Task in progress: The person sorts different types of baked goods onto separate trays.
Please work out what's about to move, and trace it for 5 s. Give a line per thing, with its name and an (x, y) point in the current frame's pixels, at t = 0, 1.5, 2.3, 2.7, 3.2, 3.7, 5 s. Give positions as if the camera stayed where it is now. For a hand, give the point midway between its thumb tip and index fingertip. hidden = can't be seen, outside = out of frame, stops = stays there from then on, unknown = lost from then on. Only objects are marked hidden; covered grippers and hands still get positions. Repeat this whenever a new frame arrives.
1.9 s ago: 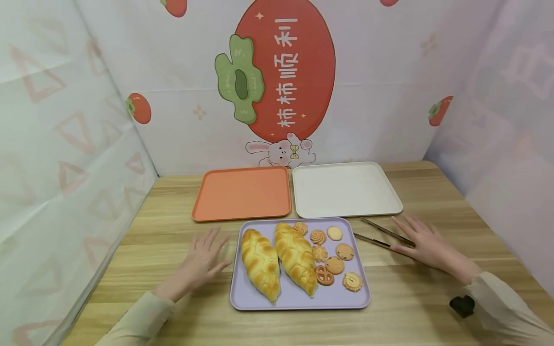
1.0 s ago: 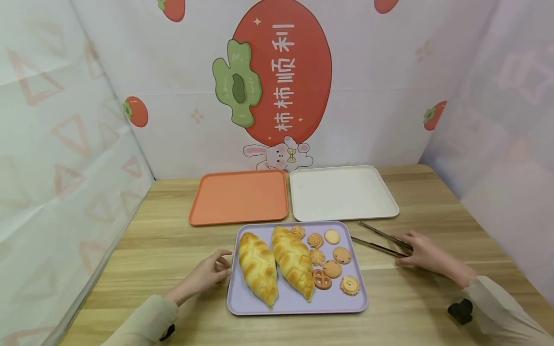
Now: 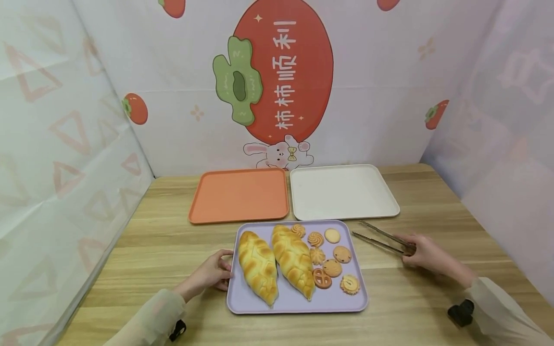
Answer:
metal tongs: (391, 242) (351, 238) (331, 244) (331, 245) (333, 246) (331, 240) (308, 194)
golden croissant bread: (293, 260) (293, 260) (293, 260) (293, 260) (294, 259) (292, 252) (274, 201)
right hand: (400, 247) (360, 246) (339, 251) (335, 252) (335, 252) (335, 244) (308, 197)

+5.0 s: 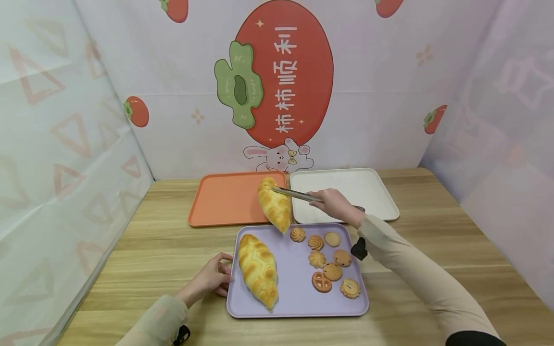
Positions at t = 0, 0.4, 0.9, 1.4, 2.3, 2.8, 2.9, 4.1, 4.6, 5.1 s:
metal tongs: (308, 197) (304, 192) (297, 188) (295, 191) (298, 190) (299, 189) (299, 189) (307, 211) (307, 225) (309, 244)
right hand: (308, 200) (303, 194) (298, 193) (296, 195) (302, 197) (302, 196) (302, 196) (305, 214) (306, 229) (310, 249)

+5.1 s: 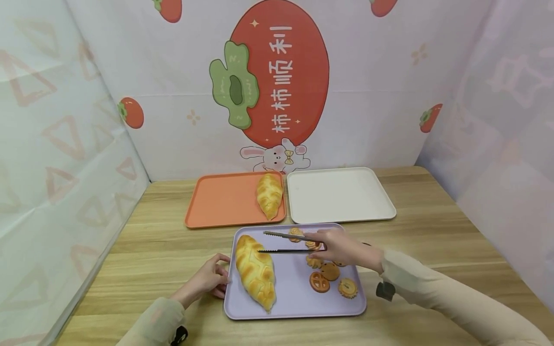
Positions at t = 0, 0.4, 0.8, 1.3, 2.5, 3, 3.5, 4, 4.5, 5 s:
metal tongs: (306, 244) (306, 258) (306, 260) (307, 262) (305, 258) (306, 256) (307, 247) (300, 229) (292, 214) (286, 201)
golden croissant bread: (256, 271) (256, 271) (256, 271) (256, 271) (255, 268) (257, 266) (256, 255) (250, 235) (246, 218) (243, 203)
right hand: (307, 249) (308, 261) (309, 263) (309, 266) (310, 264) (312, 262) (310, 253) (303, 235) (294, 220) (287, 206)

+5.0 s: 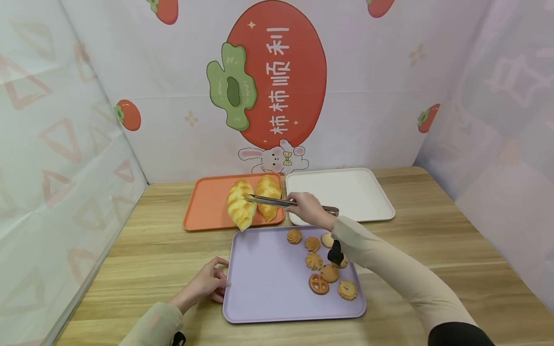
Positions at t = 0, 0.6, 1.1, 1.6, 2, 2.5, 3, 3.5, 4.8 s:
metal tongs: (284, 203) (275, 198) (272, 197) (271, 198) (271, 198) (270, 194) (274, 194) (285, 197) (316, 232)
right hand: (285, 208) (276, 202) (272, 200) (271, 202) (271, 202) (271, 199) (279, 199) (288, 202) (320, 236)

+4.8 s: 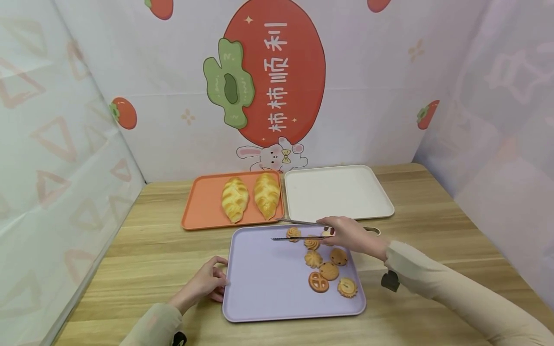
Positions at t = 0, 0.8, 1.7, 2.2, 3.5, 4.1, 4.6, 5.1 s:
metal tongs: (316, 231) (332, 236) (333, 238) (332, 238) (334, 235) (335, 223) (336, 210) (336, 201)
small swirl cookie: (293, 234) (293, 234) (293, 234) (293, 235) (294, 232) (297, 217) (302, 204) (304, 194)
right hand: (320, 234) (334, 241) (335, 243) (334, 243) (335, 241) (337, 228) (338, 215) (337, 205)

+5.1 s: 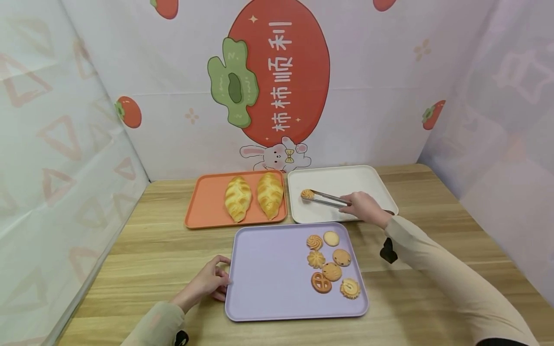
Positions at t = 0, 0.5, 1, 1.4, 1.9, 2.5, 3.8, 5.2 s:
metal tongs: (339, 202) (336, 197) (333, 195) (333, 195) (335, 196) (341, 203) (354, 229) (357, 237)
right hand: (341, 205) (337, 201) (335, 198) (334, 199) (336, 200) (343, 207) (357, 232) (361, 240)

